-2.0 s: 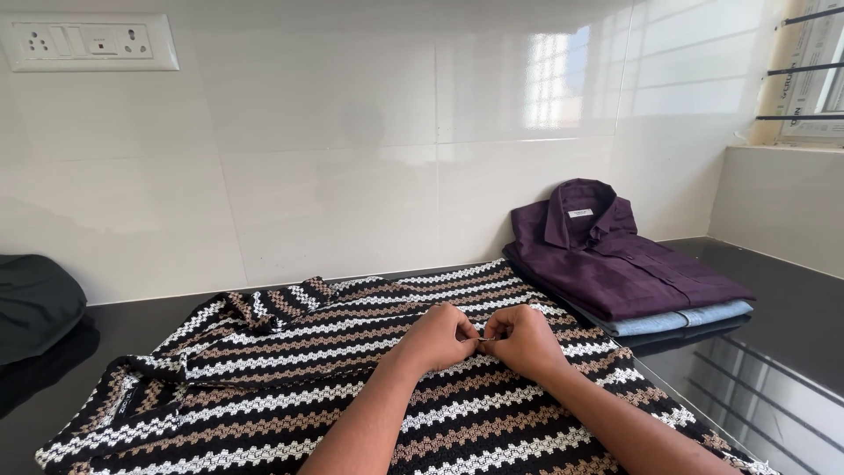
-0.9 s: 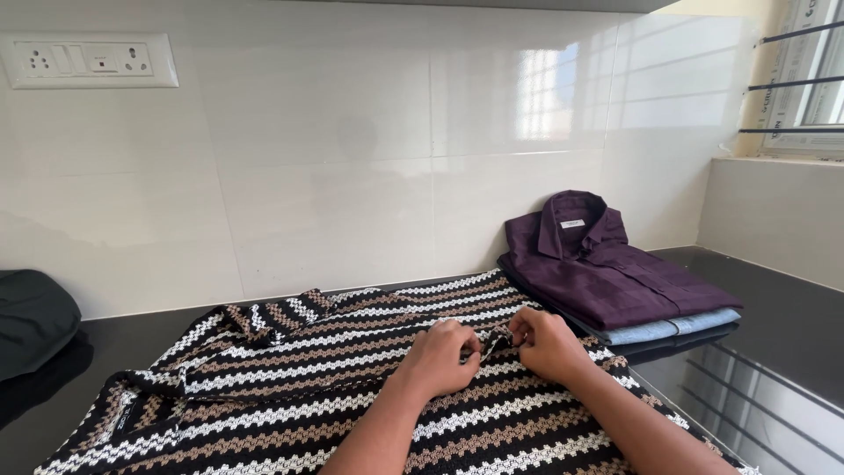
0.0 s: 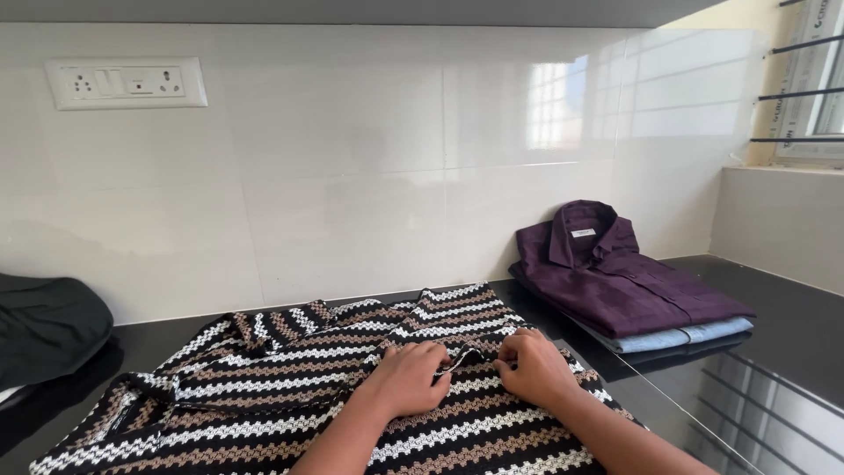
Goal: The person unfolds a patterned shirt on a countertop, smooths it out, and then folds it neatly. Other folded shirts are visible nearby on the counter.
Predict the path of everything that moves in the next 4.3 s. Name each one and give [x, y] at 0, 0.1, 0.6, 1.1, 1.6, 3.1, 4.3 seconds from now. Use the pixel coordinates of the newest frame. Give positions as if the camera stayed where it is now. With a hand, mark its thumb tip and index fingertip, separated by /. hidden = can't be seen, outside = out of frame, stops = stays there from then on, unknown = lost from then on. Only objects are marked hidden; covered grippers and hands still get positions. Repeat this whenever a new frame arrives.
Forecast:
left hand: [447, 373]/[444, 363] [451, 373]/[441, 362] [472, 347]/[469, 346] [499, 343]/[489, 351] [502, 352]/[497, 346] [505, 362]/[510, 349] [500, 352]/[495, 361]
right hand: [498, 365]/[504, 360] [497, 366]/[504, 363] [493, 367]/[501, 365] [500, 358]/[509, 354] [508, 360]/[518, 357] [515, 359]/[521, 348] [522, 353]/[525, 345]

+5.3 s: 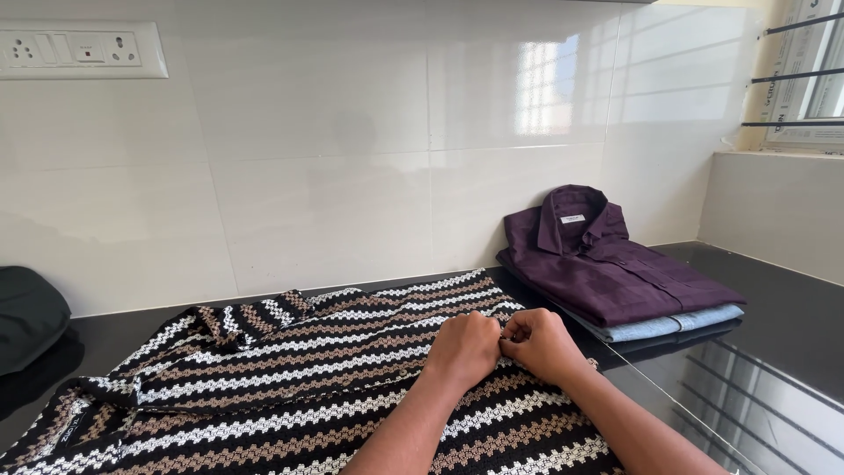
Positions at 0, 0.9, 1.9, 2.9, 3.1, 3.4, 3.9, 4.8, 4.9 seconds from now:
black, white and brown striped knit shirt: [330, 387] [329, 388] [312, 394] [326, 391] [328, 392] [323, 388] [317, 388] [300, 382] [301, 384]
left hand: [487, 343]/[482, 349] [504, 362]/[502, 347] [455, 344]/[452, 335] [193, 365]/[177, 350] [181, 361]/[163, 353] [48, 355]/[63, 356] outside outside outside
right hand: [504, 346]/[510, 341] [535, 348]/[571, 329] [470, 338]/[484, 319] [474, 347]/[491, 324] [473, 351]/[488, 326] [468, 351]/[492, 323] [59, 443]/[108, 413] [112, 382]/[131, 383] [109, 389]/[129, 386]

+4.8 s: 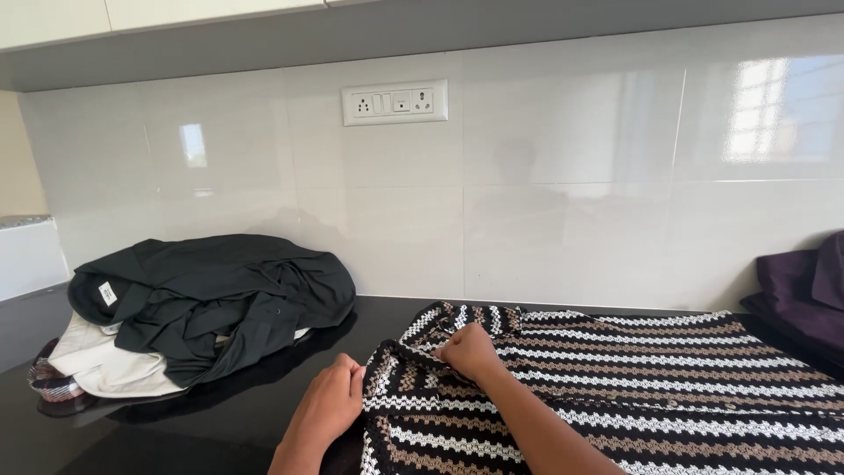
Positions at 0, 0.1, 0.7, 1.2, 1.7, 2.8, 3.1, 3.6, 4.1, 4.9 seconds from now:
black, white and brown striped knit shirt: [593, 400] [595, 402] [604, 406] [645, 416] [700, 388] [769, 16] [792, 16] [760, 20] [596, 235] [579, 400]
left hand: [360, 369]/[352, 376] [359, 369]/[352, 375] [370, 399]/[382, 368] [399, 390]/[395, 326] [502, 322]/[493, 325] outside outside outside [446, 106]/[440, 114] [456, 324]/[425, 328]
right hand: [435, 355]/[444, 359] [434, 360]/[445, 361] [332, 465]/[403, 453] [432, 398]/[443, 414] [682, 210]/[667, 214] outside outside outside [837, 82]/[828, 66] [684, 323]/[713, 305]

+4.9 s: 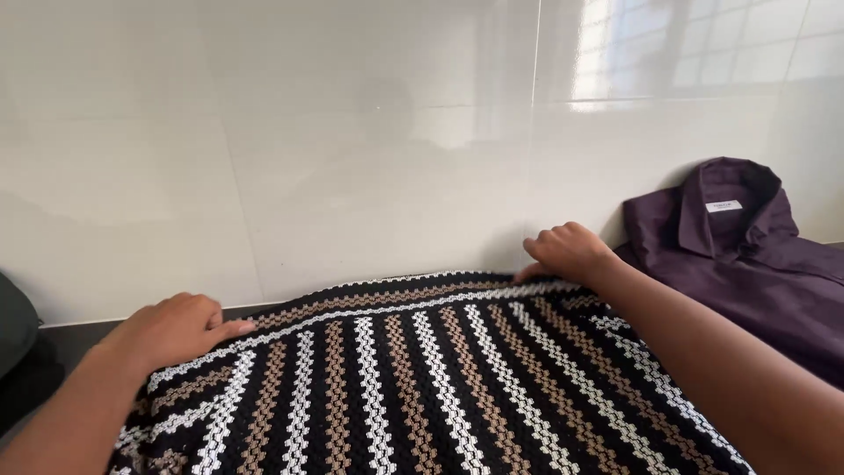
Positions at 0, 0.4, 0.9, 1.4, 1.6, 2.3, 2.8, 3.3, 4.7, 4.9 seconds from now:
black, white and brown striped knit shirt: [415, 389] [428, 404] [414, 415] [421, 418] [418, 418] [394, 429] [415, 436] [417, 441] [380, 415] [382, 416]
left hand: [247, 324]/[200, 338] [171, 377]/[146, 393] [153, 354]/[107, 378] [60, 417]/[36, 427] [160, 341]/[147, 340] [280, 398]/[288, 362] [225, 463]/[206, 419] [328, 359]/[334, 318] [289, 368]/[268, 342] [288, 373]/[270, 350]
right hand: [519, 277]/[544, 253] [605, 307]/[609, 308] [592, 279]/[623, 271] [663, 291]/[659, 278] [577, 285]/[616, 289] [460, 359]/[487, 313] [400, 353]/[399, 310] [571, 428]/[604, 354] [493, 331]/[507, 299] [510, 339]/[524, 304]

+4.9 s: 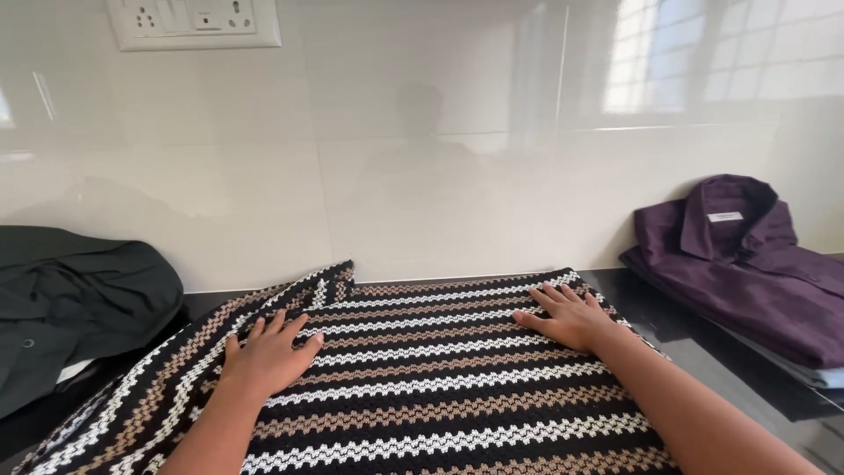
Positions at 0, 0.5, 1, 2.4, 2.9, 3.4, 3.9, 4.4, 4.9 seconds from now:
black, white and brown striped knit shirt: [396, 383] [419, 367] [427, 354] [417, 352] [414, 356] [414, 359] [418, 365] stops
left hand: [313, 338]/[298, 318] [322, 344]/[315, 320] [413, 314]/[413, 296] [371, 290]/[375, 272] [362, 304]/[363, 286] [317, 305]/[307, 286] [320, 282]/[311, 280] [306, 301]/[299, 306] [304, 303]/[296, 311]
right hand: [517, 319]/[534, 288] [540, 327]/[555, 293] [429, 320]/[435, 291] [458, 303]/[459, 277] [497, 297]/[506, 274] [555, 287]/[574, 267] [559, 272]/[585, 279] [582, 281]/[593, 278] [581, 273]/[581, 278]

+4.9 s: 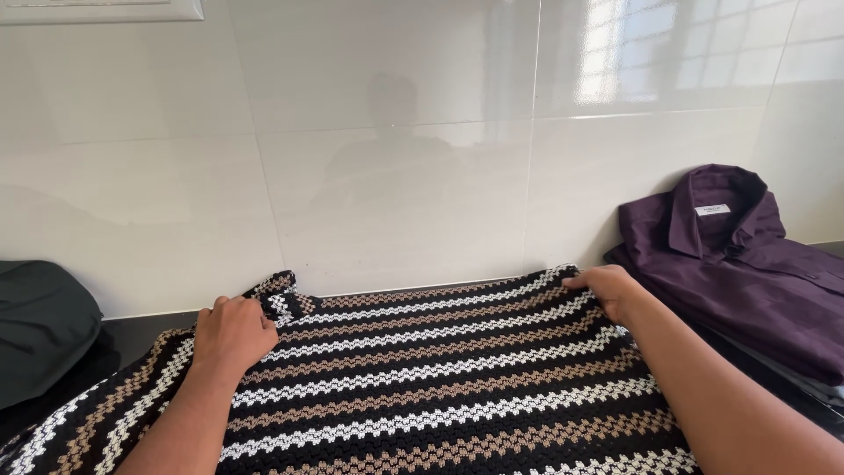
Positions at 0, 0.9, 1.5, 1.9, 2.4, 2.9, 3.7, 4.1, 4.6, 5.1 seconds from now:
black, white and brown striped knit shirt: [396, 385] [398, 385] [393, 389] [390, 379] [390, 372] [370, 431] [370, 431] [370, 431] [370, 431] outside
left hand: [263, 323]/[253, 332] [357, 323]/[357, 300] [296, 324]/[295, 299] [296, 320]/[294, 298] [291, 319]/[291, 294] [376, 390]/[370, 352] [344, 397]/[320, 356] outside/[397, 415] outside outside
right hand: [566, 278]/[566, 283] [461, 315]/[471, 286] [525, 294]/[543, 271] [520, 287]/[537, 269] [476, 305]/[489, 276] [456, 290]/[480, 273] [660, 417]/[657, 358] outside/[650, 416] outside/[693, 432] outside

